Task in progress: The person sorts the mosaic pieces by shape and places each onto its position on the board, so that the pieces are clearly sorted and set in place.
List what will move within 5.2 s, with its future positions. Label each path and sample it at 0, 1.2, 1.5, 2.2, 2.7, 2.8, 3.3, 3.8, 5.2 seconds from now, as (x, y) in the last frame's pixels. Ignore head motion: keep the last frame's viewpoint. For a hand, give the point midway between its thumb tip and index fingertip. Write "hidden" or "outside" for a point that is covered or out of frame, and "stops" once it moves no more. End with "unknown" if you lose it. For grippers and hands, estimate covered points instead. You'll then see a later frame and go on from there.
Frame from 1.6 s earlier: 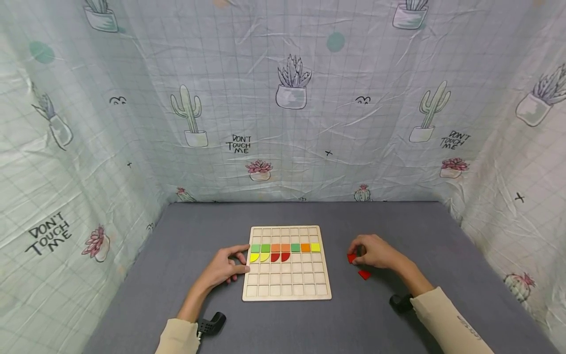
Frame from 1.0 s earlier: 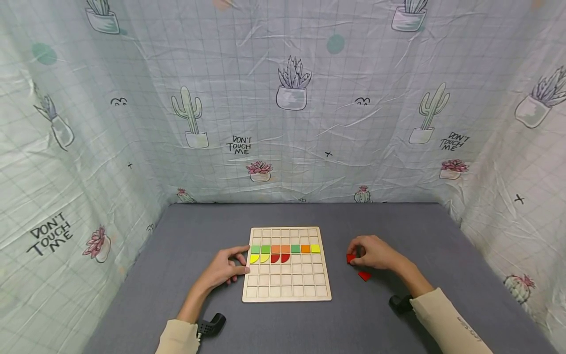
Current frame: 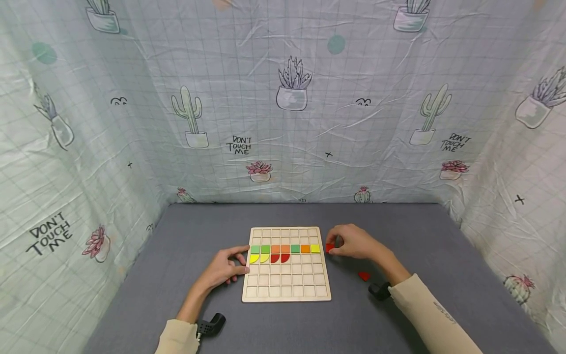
red quarter-circle mosaic piece: (330, 247) (301, 257) (300, 257) (299, 258) stops
right hand: (327, 251) (299, 260) (298, 260) (297, 260) (294, 260) (294, 261) (292, 260) (292, 259) (342, 258)

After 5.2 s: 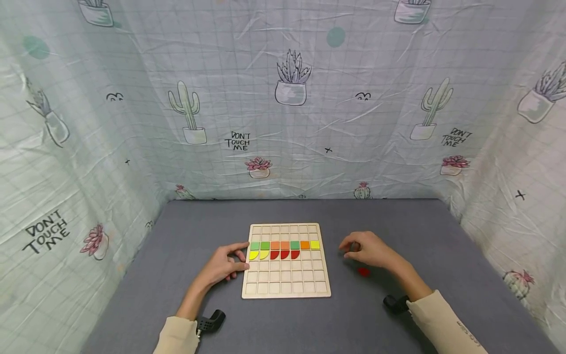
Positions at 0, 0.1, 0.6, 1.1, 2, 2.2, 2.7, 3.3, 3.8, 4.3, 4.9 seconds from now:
red quarter-circle mosaic piece: (363, 271) (363, 271) (364, 272) (363, 271) (362, 272) (362, 272) (360, 270) (358, 264) (350, 258) (335, 250) (319, 251)
right hand: (342, 254) (347, 257) (361, 273) (359, 273) (361, 273) (360, 274) (358, 273) (355, 266) (348, 260) (332, 253) (315, 254)

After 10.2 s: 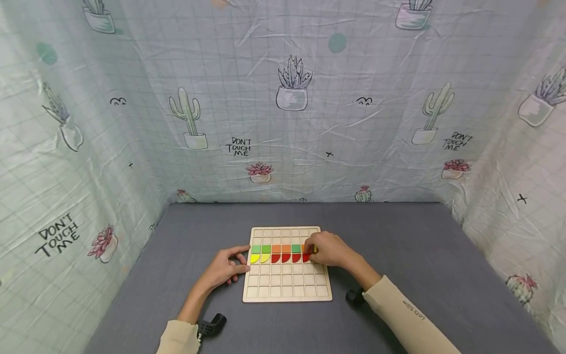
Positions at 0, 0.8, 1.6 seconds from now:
right hand: (306, 258) (307, 258) (330, 249)

